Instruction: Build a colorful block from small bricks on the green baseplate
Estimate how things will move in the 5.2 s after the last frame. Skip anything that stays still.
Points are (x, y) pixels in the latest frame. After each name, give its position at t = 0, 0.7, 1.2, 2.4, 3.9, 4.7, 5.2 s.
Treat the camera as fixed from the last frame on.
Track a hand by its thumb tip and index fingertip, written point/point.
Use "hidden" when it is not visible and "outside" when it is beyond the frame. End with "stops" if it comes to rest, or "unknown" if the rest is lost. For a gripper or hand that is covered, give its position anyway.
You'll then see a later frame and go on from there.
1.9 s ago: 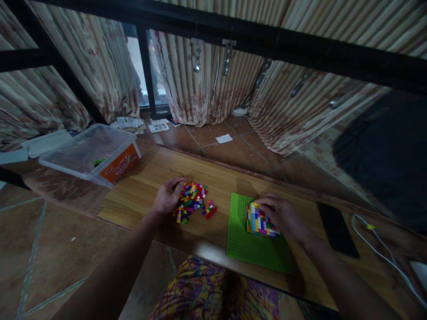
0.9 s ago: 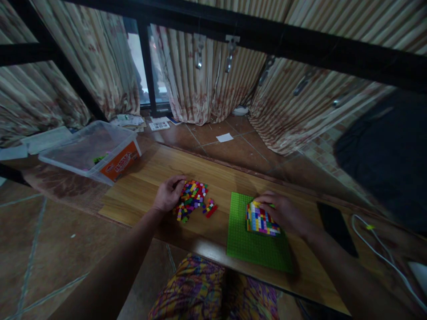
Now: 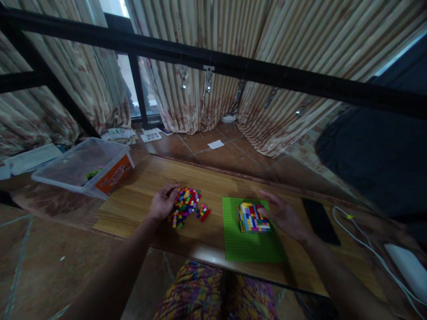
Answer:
long red brick: (206, 215) (206, 215) (203, 217) (262, 200) (254, 198) stops
left hand: (177, 190)/(180, 188) (177, 190)/(180, 188) (171, 187)/(178, 188) (174, 185)/(176, 187) (174, 187)/(176, 187) (175, 187)/(177, 187) (251, 195)/(252, 194)
right hand: (258, 213)/(256, 196) (247, 223)/(252, 199) (207, 220)/(201, 222) (268, 202)/(265, 196) (257, 202)/(250, 196) (256, 202)/(250, 202) (258, 202)/(250, 199)

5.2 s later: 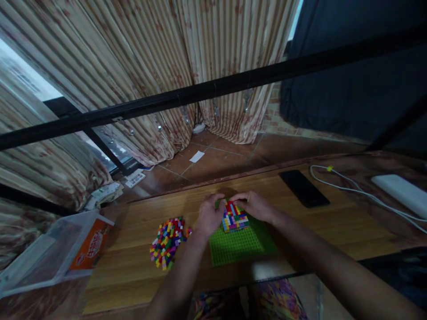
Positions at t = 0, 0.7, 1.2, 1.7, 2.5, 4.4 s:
left hand: (223, 201)/(226, 198) (230, 200)/(233, 204) (230, 200)/(232, 203) (230, 200)/(232, 204) (230, 200)/(232, 205) outside/(151, 293)
right hand: (234, 202)/(227, 203) (240, 196)/(237, 199) (240, 197)/(237, 200) (239, 197)/(237, 201) (239, 198)/(237, 201) (204, 265)/(195, 254)

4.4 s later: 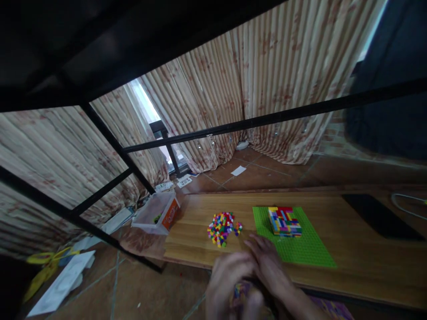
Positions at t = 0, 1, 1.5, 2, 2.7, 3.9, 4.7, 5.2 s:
small yellow brick: hidden hidden hidden hidden (235, 237) hidden (284, 209) (268, 207)
left hand: (234, 270)/(221, 243) (238, 229)/(220, 214) (208, 229)/(203, 221) (202, 228)/(201, 221) (205, 221)/(203, 216) (204, 216)/(201, 211) stops
right hand: (253, 251)/(245, 241) (241, 233)/(232, 226) (241, 236)/(235, 230) (233, 241)/(230, 235) (240, 240)/(234, 238) (234, 240)/(230, 240) (285, 211)/(284, 207) (274, 208)/(270, 211)

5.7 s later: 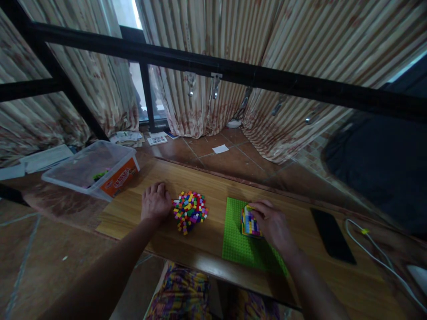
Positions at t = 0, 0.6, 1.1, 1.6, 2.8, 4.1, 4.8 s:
right hand: (253, 209)/(247, 208) (250, 206)/(248, 206) (249, 206)/(248, 207) (268, 206)/(264, 207) (198, 234)/(191, 232) (256, 211)/(250, 211) (260, 208)/(259, 207)

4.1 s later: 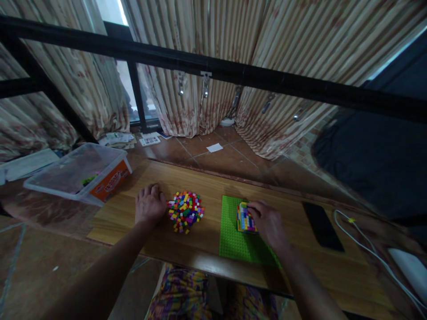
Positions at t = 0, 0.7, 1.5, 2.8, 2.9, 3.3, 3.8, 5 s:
right hand: (250, 207)/(245, 208) (254, 204)/(253, 203) (249, 204)/(248, 204) (245, 213)/(243, 210) (226, 224)/(222, 222) (192, 229)/(186, 229) (192, 230)/(188, 233) (256, 216)/(250, 211)

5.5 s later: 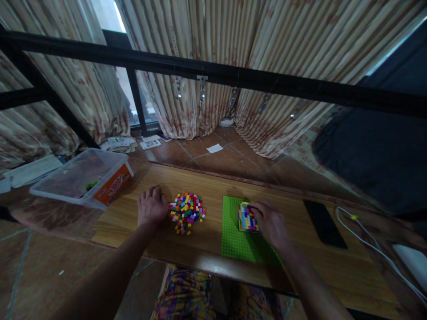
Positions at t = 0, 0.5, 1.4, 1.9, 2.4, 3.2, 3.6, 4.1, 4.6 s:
small dark green brick: hidden hidden hidden hidden hidden hidden (199, 217) (203, 218) (217, 240)
right hand: (254, 208)/(247, 207) (255, 207)/(250, 204) (252, 203)/(249, 203) (251, 203)/(249, 204) (255, 205)/(253, 202) (192, 216)/(190, 216) (197, 217)/(194, 214) (204, 219)/(201, 218) (222, 239)/(218, 235)

